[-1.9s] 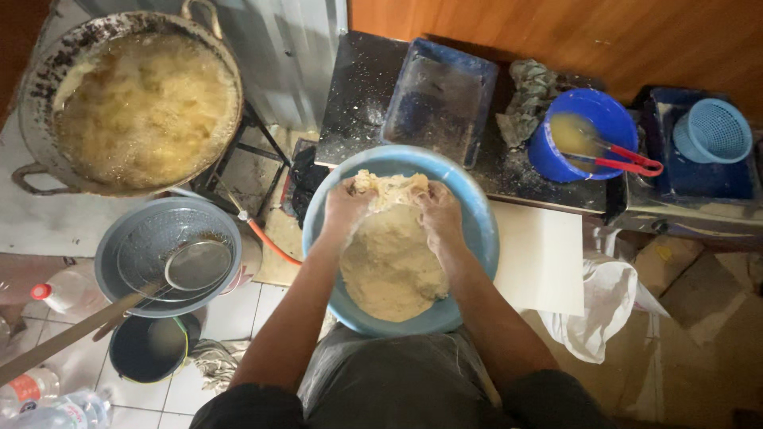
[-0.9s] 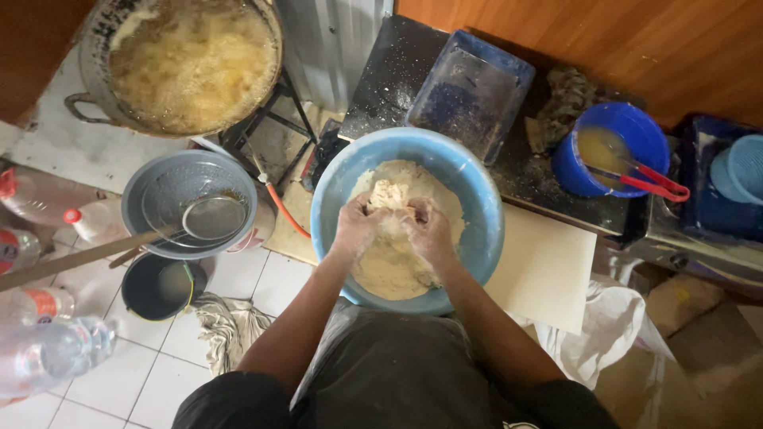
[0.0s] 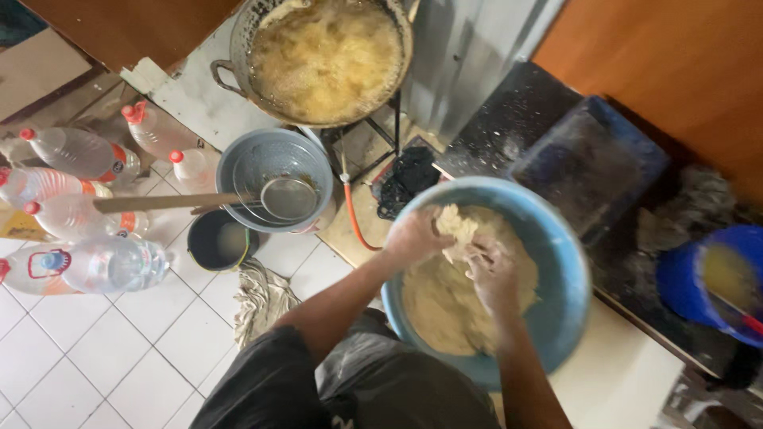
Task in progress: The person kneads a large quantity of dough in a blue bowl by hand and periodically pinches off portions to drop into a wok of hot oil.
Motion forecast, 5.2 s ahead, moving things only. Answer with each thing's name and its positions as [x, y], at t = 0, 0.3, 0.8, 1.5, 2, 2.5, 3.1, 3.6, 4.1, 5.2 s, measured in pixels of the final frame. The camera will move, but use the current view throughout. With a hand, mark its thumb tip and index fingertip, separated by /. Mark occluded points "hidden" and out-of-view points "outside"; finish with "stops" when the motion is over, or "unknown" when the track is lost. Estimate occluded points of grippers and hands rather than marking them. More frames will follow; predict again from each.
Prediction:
floury dough mass: [459, 292] [459, 292] [459, 292] [459, 292] [472, 278] [469, 285] [480, 281] [477, 278] [471, 298] [466, 299]
flour-coated dough piece: [454, 228] [376, 86] [334, 23] hidden hidden hidden hidden hidden hidden hidden
left hand: [451, 239]/[438, 220] [372, 94]/[365, 74] [328, 28]/[323, 19] [457, 209]/[456, 209] [461, 317]/[421, 286] [448, 279]/[449, 280] [474, 285]/[470, 276] [476, 239]/[464, 228] [456, 284]/[459, 282] [452, 276]/[443, 269]
right hand: [472, 253]/[474, 243] [481, 256]/[490, 248] unknown

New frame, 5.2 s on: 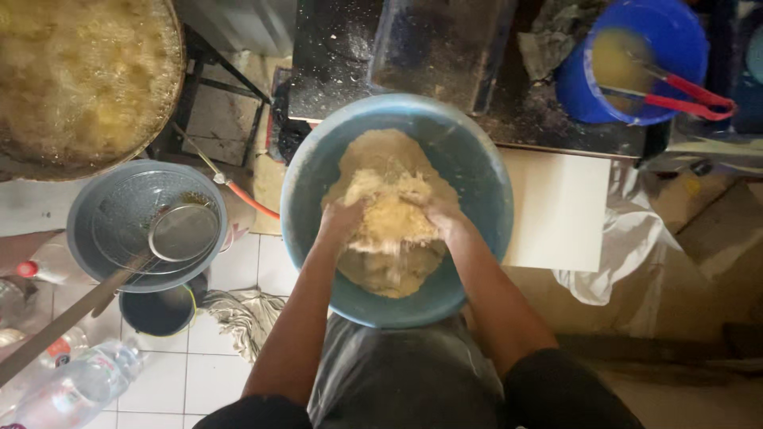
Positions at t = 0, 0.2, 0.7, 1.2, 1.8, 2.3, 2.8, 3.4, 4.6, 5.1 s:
flour-coated dough piece: hidden hidden hidden hidden hidden hidden hidden [405, 208] [443, 219] [461, 213]
left hand: [368, 199]/[358, 194] [370, 211]/[374, 208] [368, 192]/[356, 182] [358, 197]/[329, 197] [391, 225]/[386, 220] [405, 271]/[393, 235] [378, 247]/[400, 236] [377, 212]/[369, 191] [432, 271]/[407, 250] [405, 255]/[392, 241]
right hand: [407, 197]/[398, 184] [432, 205]/[415, 195] [437, 189]/[439, 176] [421, 186]/[430, 184] [423, 196]/[406, 189] [447, 206]/[440, 189] [429, 216]/[428, 201] [408, 236]/[404, 213] [457, 227]/[443, 200] [462, 221]/[454, 205]

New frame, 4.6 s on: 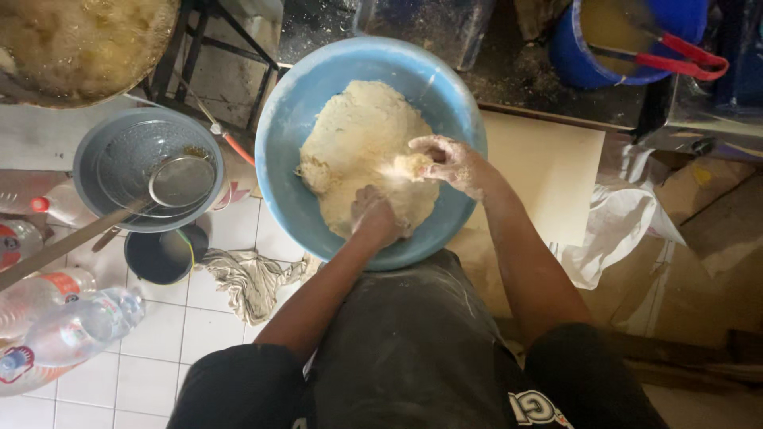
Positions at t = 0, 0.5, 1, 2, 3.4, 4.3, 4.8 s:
flour-coated dough piece: [315, 173] [315, 173] [315, 173] hidden [320, 115] [324, 132] [318, 123]
flour-coated dough piece: [411, 166] [428, 159] [408, 154] [392, 129] hidden [396, 143] [399, 129]
left hand: [406, 225]/[385, 206] [384, 213]/[374, 201] [368, 200]/[361, 179] [314, 132]/[322, 137] [320, 112]/[318, 116] [315, 129]/[315, 135] [315, 118]/[321, 111]
right hand: [423, 172]/[413, 148] [428, 165]/[423, 153] [407, 169]/[419, 142] [384, 137]/[392, 127] [374, 142]/[378, 133] [394, 137]/[388, 126] [393, 120]/[392, 121]

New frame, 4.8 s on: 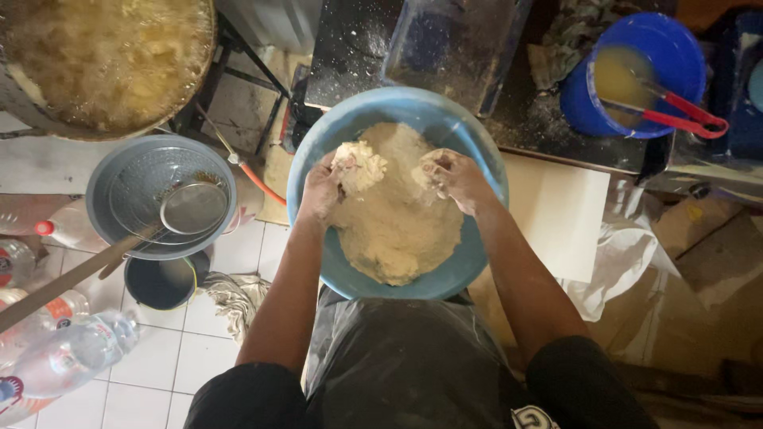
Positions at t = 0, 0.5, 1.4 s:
flour-coated dough piece: [358, 166] [355, 138] [408, 143]
flour-coated dough piece: [430, 172] [449, 135] [437, 144]
left hand: [351, 160]/[356, 152] [367, 141]/[352, 140] [406, 141]/[385, 139]
right hand: [425, 163]/[424, 164] [430, 134]/[435, 133] [442, 142]/[451, 137]

